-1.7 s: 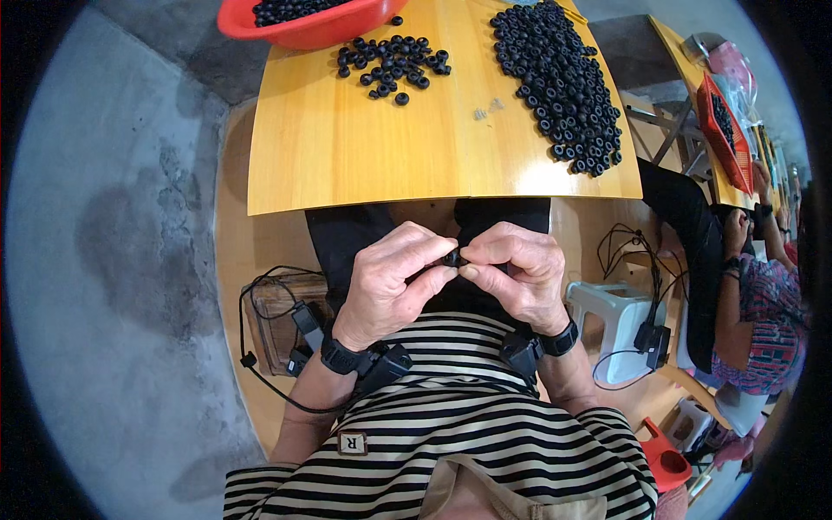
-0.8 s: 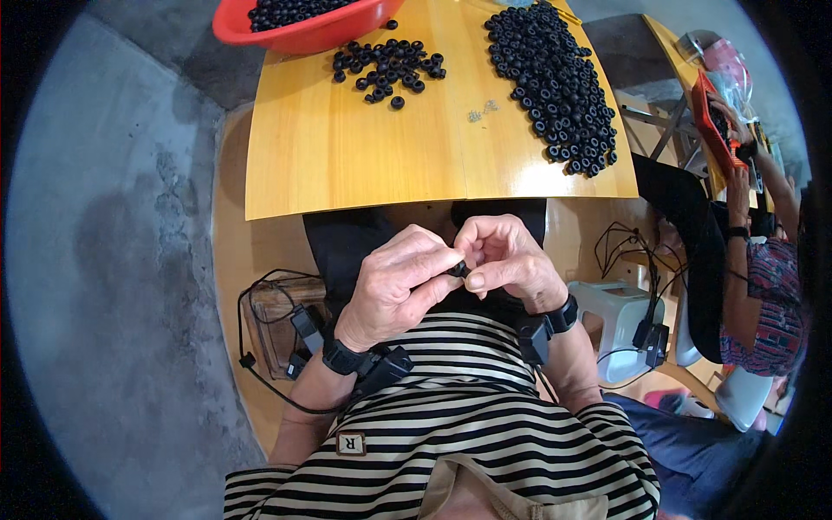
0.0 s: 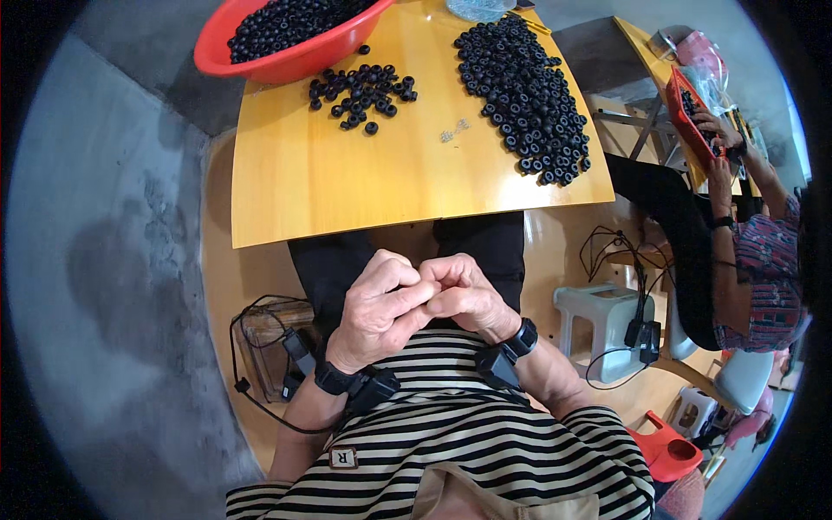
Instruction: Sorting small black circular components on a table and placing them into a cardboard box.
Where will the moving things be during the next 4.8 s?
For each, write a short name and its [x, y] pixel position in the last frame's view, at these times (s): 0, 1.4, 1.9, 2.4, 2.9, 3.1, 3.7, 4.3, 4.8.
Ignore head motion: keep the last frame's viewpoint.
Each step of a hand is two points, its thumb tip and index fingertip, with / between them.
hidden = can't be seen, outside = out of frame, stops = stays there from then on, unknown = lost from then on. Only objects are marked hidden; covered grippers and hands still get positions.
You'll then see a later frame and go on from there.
small black ring component: hidden [487, 160] [460, 161] stops
open cardboard box: hidden [226, 217] [226, 217] [226, 217] [229, 215] [222, 215] [164, 248] [111, 329] [74, 402]
left hand: [435, 308]/[439, 290] [373, 299]/[368, 275] [252, 300]/[248, 291] [258, 277]/[269, 282] [264, 279]/[276, 274] [252, 289]/[257, 279] [145, 306]/[150, 291] outside/[137, 502] outside
right hand: [428, 303]/[437, 305] [486, 169]/[491, 155] [485, 151]/[498, 138] [450, 212]/[451, 211] [430, 226]/[433, 224] [444, 224]/[446, 222] [376, 274]/[377, 266] [290, 188]/[286, 199] [151, 142]/[166, 148]

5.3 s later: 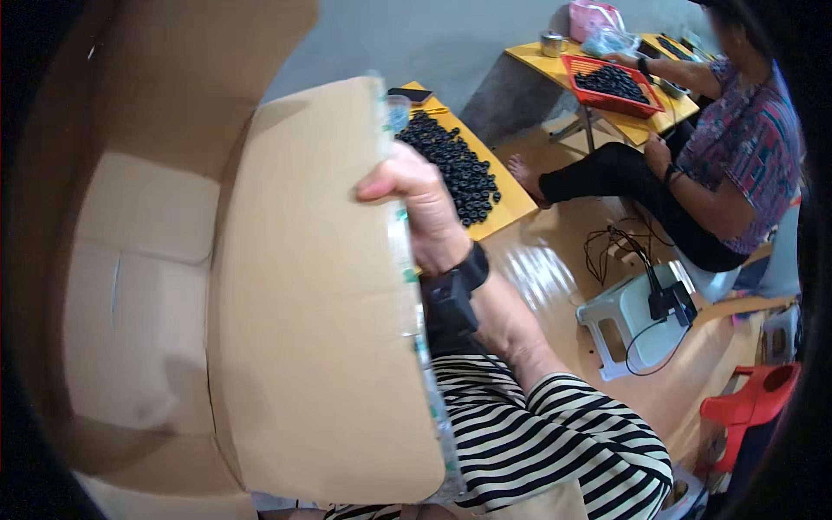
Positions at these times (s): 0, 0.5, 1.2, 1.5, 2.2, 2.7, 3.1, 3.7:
open cardboard box: [195, 286] [377, 188] [534, 369] [565, 362] [597, 302] [572, 262] [557, 247] [567, 246]
left hand: [162, 419]/[161, 387] [180, 341]/[198, 303] [385, 283]/[411, 256] [444, 246]/[480, 242] [574, 300]/[568, 234] [536, 254]/[542, 223] [494, 272]/[506, 243] [484, 257]/[492, 249]
right hand: [365, 186]/[341, 149] [699, 265]/[693, 268] [654, 509]/[662, 496] [653, 503]/[664, 486] [666, 473]/[684, 451] [642, 431]/[647, 416] [564, 447]/[573, 432] [551, 453]/[553, 439]

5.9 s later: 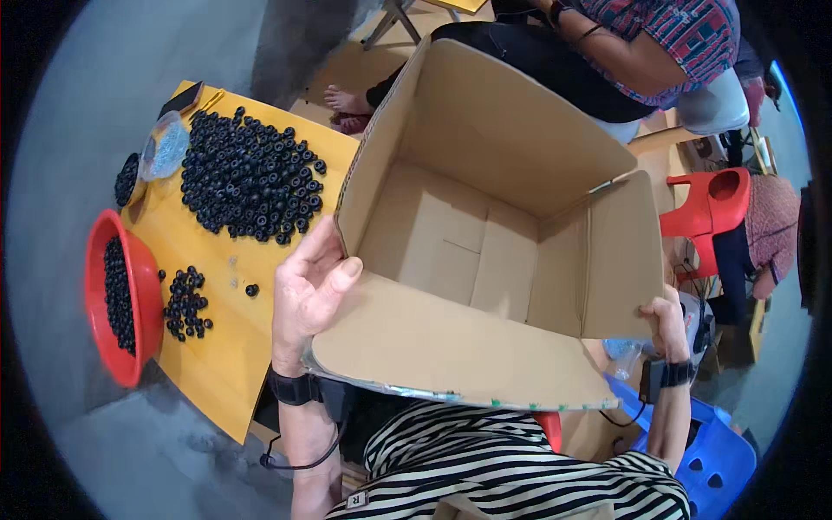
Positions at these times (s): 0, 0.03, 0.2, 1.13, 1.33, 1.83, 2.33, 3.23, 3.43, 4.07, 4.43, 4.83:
open cardboard box: [481, 240] [482, 240] [486, 233] [462, 237] [481, 241] [458, 236] [459, 236] [446, 229] [439, 231] [440, 224] [434, 218] [434, 230]
pile of black ring components: [251, 175] [251, 175] [251, 175] [251, 175] [251, 175] [251, 175] [251, 175] [251, 175] [251, 175] [251, 175] [251, 175] [232, 183]
left hand: [351, 254]/[339, 209] [357, 259]/[344, 210] [361, 258]/[353, 210] [340, 265]/[338, 260] [379, 276]/[369, 249] [352, 263]/[346, 245] [353, 249]/[350, 237] [334, 247]/[318, 237] [343, 254]/[334, 252] [345, 281]/[341, 273] [333, 278]/[325, 273] [332, 286]/[325, 282]
right hand: [648, 308]/[639, 294] [647, 310]/[638, 296] [630, 316]/[622, 301] [555, 342]/[549, 331] [548, 335]/[543, 332] [526, 325]/[533, 328] [545, 316]/[539, 308] [533, 312]/[530, 297] [531, 309]/[527, 294] [532, 304]/[527, 288] [510, 291]/[527, 306] [270, 209]/[250, 168]

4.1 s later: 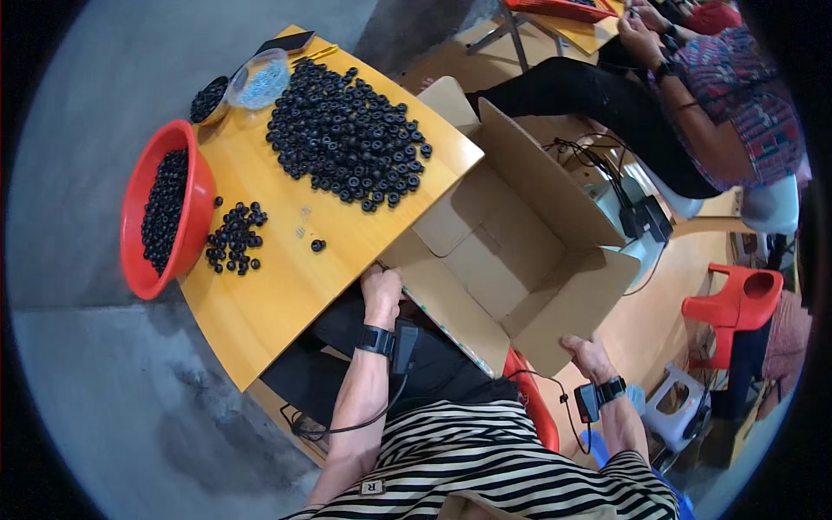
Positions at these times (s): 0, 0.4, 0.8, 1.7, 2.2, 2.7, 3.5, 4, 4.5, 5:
pile of black ring components: [346, 136] [346, 136] [322, 137] [315, 143] [315, 138] [303, 124] [316, 121] [295, 123] [294, 119] [289, 125]
left hand: [399, 267]/[396, 259] [384, 261]/[376, 254] [380, 268]/[374, 262] [372, 263]/[363, 257] [387, 266]/[379, 258] [384, 261]/[375, 254] [393, 268]/[382, 263] [388, 264]/[377, 256] [390, 261]/[381, 255] [398, 261]/[387, 255]
right hand: [563, 341]/[562, 325] [560, 320]/[568, 340] [360, 174]/[350, 128] [458, 231]/[453, 209] [332, 213]/[321, 188] [418, 235]/[410, 223] [348, 147]/[338, 119] [412, 199]/[401, 179] [425, 215]/[417, 199] [310, 178]/[301, 170]

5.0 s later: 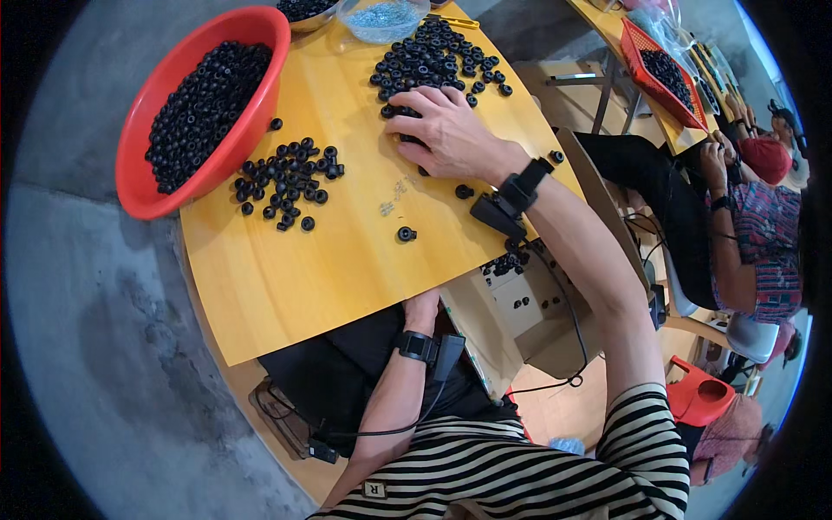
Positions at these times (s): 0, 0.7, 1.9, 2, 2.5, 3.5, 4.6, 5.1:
pile of black ring components: [429, 81] [466, 68] [432, 59] [432, 59] [432, 59] [460, 129] [466, 88] [438, 44]
left hand: [442, 264]/[428, 251] [433, 251]/[421, 240] [432, 271]/[419, 258] [423, 266]/[407, 254] [433, 269]/[415, 255] [439, 262]/[423, 249] [430, 264]/[413, 253] [434, 254]/[418, 242]
right hand: [419, 147]/[411, 133] [514, 254]/[517, 236] [528, 155]/[510, 139] [532, 200]/[515, 178] [532, 235]/[536, 217] [447, 186]/[440, 169] [475, 109]/[459, 83] [542, 222]/[527, 201]

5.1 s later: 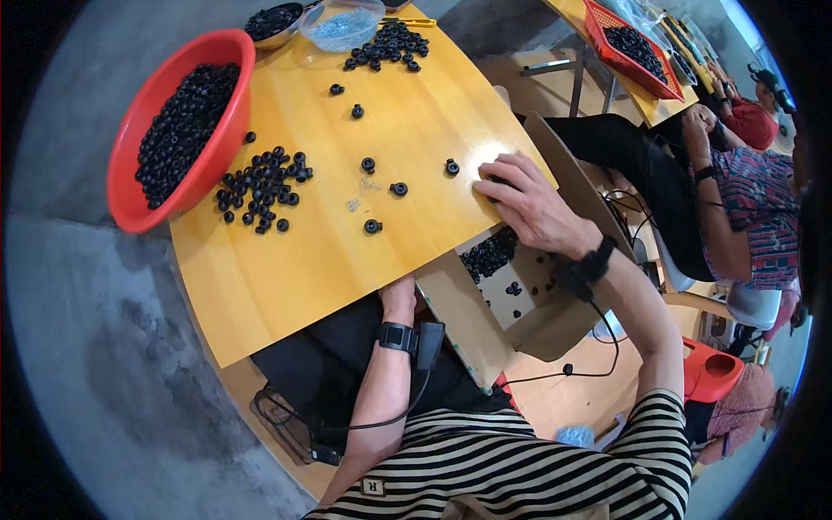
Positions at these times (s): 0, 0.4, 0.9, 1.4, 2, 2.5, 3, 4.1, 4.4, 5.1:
pile of black ring components: [393, 45] [393, 45] [393, 45] [393, 45] [393, 45] [393, 45] [383, 53] [435, 135] [505, 221] [370, 70]
right hand: [504, 205]/[484, 186] [501, 247]/[483, 222] [414, 193]/[393, 169] [502, 252]/[496, 241] [381, 143]/[361, 129] [511, 246]/[499, 227] [393, 63]/[391, 32] [448, 159]/[436, 129] [509, 248]/[496, 213] [396, 69]/[400, 41]

